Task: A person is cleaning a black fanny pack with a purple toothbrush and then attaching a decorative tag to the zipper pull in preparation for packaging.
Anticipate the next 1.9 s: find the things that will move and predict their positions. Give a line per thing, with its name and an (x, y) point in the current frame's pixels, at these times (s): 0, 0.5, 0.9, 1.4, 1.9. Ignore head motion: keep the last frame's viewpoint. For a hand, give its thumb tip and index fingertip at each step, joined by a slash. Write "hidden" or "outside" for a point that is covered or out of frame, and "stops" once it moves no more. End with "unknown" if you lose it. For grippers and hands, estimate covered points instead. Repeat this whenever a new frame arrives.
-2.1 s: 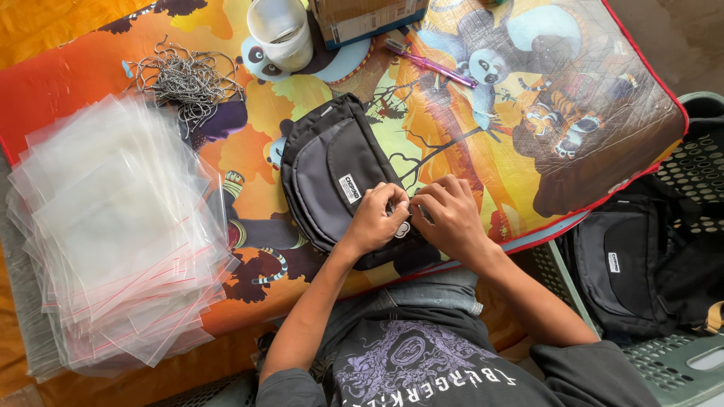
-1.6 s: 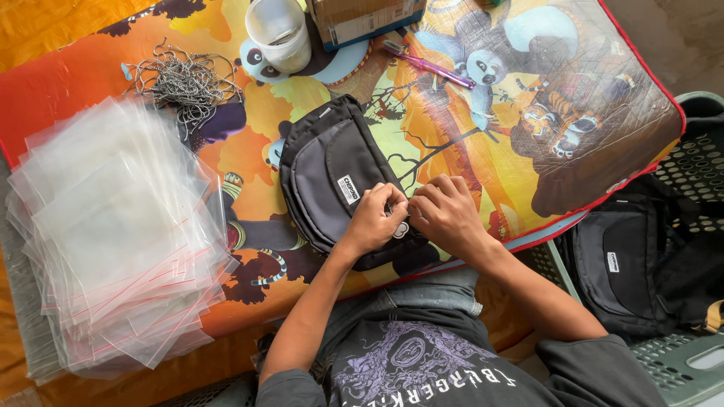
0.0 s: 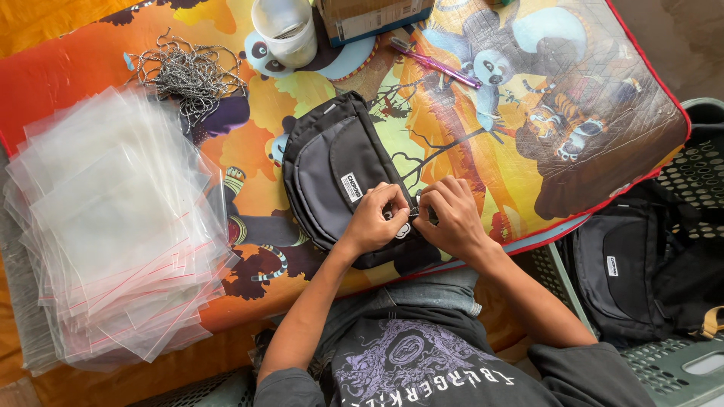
black fanny pack: (350, 180) (350, 180) (350, 180) (345, 190) (376, 162)
skull-shaped tag with chain: (395, 219) (396, 218) (398, 213) (375, 217) (336, 193)
left hand: (409, 214)/(404, 213) (412, 206)/(410, 206) (408, 222)/(413, 198) (425, 271)/(425, 252) (326, 235)/(328, 224)
right hand: (427, 206)/(425, 209) (419, 214)/(420, 206) (420, 211)/(424, 210) (319, 146)/(308, 106) (422, 139)/(429, 132)

